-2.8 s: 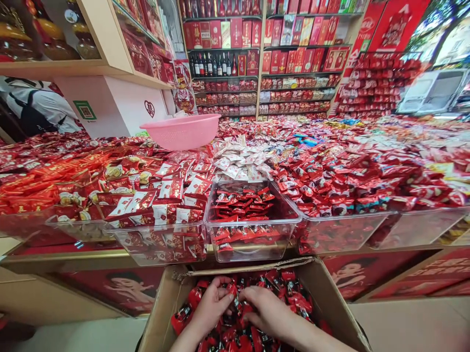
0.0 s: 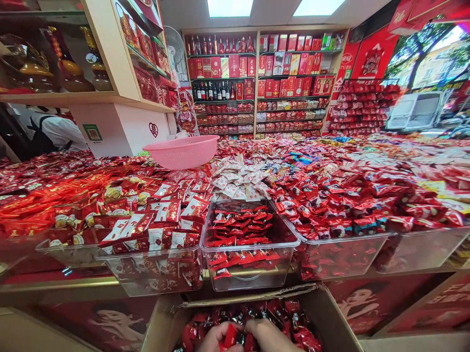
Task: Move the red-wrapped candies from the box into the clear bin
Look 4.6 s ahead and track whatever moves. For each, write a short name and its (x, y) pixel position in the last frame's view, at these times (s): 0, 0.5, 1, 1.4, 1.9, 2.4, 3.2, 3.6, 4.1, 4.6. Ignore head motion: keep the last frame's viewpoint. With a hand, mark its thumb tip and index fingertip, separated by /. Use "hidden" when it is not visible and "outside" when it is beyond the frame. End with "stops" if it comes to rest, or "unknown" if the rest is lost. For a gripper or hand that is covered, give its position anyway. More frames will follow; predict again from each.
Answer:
red-wrapped candy: hidden (228, 329) (230, 329) (230, 329) (230, 329) (232, 323) (235, 317) (238, 320) (235, 323) (223, 305)
right hand: outside/(245, 344) (245, 336)/(249, 344) (244, 336)/(249, 346) (243, 336)/(246, 338) (243, 335)/(247, 342) (243, 330)/(247, 337) (244, 317)/(249, 327) (247, 316)/(250, 328) (253, 348)/(242, 329) (241, 298)/(237, 294)

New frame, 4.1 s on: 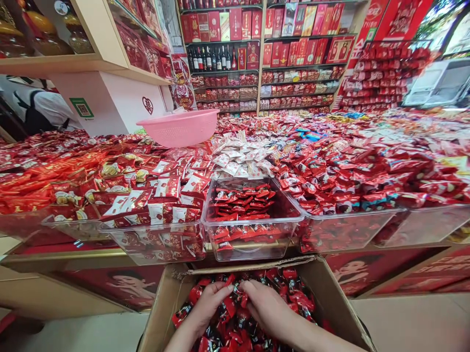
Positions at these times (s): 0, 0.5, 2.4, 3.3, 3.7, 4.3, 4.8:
red-wrapped candy: (235, 286) (223, 273) hidden hidden hidden hidden hidden
red-wrapped candy: hidden hidden (218, 301) (240, 290) (242, 288) (236, 290) (233, 220)
left hand: (233, 286)/(235, 290) (232, 287)/(236, 294) (237, 308)/(232, 293) (236, 290)/(236, 289) (237, 289)/(237, 289) (233, 284)/(237, 286) (230, 289)/(233, 293)
right hand: (251, 306)/(241, 292) (240, 267)/(237, 263) (221, 317)/(227, 314) (248, 281)/(244, 284) (250, 277)/(246, 280) (246, 301)/(242, 297) (252, 237)/(239, 227)

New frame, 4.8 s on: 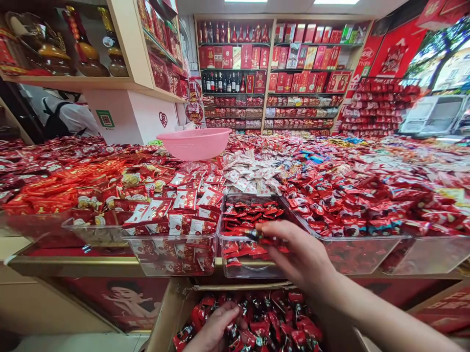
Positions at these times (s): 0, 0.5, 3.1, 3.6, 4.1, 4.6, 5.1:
red-wrapped candy: (255, 235) (235, 218) hidden hidden hidden hidden hidden
red-wrapped candy: hidden hidden (250, 324) (248, 322) (245, 324) (249, 309) (249, 310)
right hand: (272, 252)/(261, 242) (251, 225)/(247, 228) (261, 341)/(257, 321) (261, 340)/(263, 320) (258, 331)/(260, 328) (258, 306)/(259, 309) (259, 310)/(257, 305)

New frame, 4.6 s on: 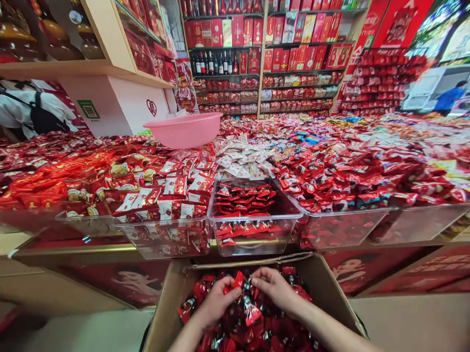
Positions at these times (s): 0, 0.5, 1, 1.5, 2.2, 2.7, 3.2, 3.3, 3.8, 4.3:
red-wrapped candy: hidden hidden hidden hidden hidden hidden hidden (245, 287) (248, 282) (246, 301)
left hand: (242, 289)/(238, 293) (240, 287)/(238, 290) (239, 294)/(238, 290) (240, 303)/(239, 296) (240, 304)/(240, 298) unknown
right hand: (251, 280)/(252, 283) (252, 284)/(251, 279) (252, 303)/(244, 298) (250, 176)/(251, 178) (257, 194)/(256, 190) (245, 200)/(249, 199) unknown

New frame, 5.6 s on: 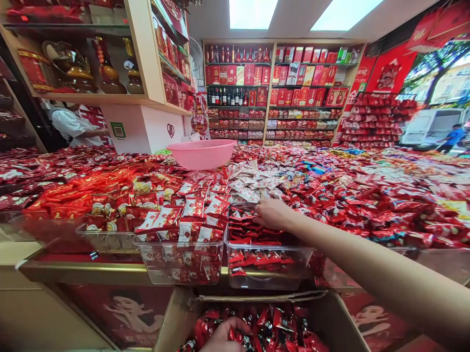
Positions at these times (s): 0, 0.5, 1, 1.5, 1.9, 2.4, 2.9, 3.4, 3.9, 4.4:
red-wrapped candy: hidden hidden (251, 331) (253, 324) (256, 318) (259, 297) hidden hidden hidden hidden
left hand: outside/(246, 332) (252, 341)/(251, 334) (251, 325)/(243, 332) (247, 315)/(242, 321) (246, 312)/(242, 318) (238, 326)/(241, 308) (250, 342)/(244, 315) (248, 337)/(245, 315) (251, 348)/(247, 313) (254, 334)/(249, 310)

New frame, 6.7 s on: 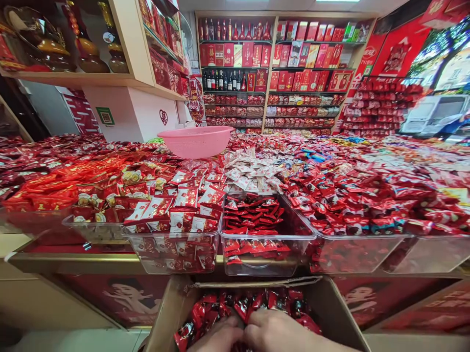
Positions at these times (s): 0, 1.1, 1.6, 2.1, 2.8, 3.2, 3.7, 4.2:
red-wrapped candy: (243, 309) (258, 312) (259, 312) (242, 218) hidden hidden hidden hidden
right hand: outside/(252, 346) (266, 322)/(268, 320) (280, 323)/(270, 322) (244, 214)/(241, 213) (235, 262)/(233, 259) (240, 262)/(237, 258) (238, 266)/(239, 262) (236, 264)/(237, 265)

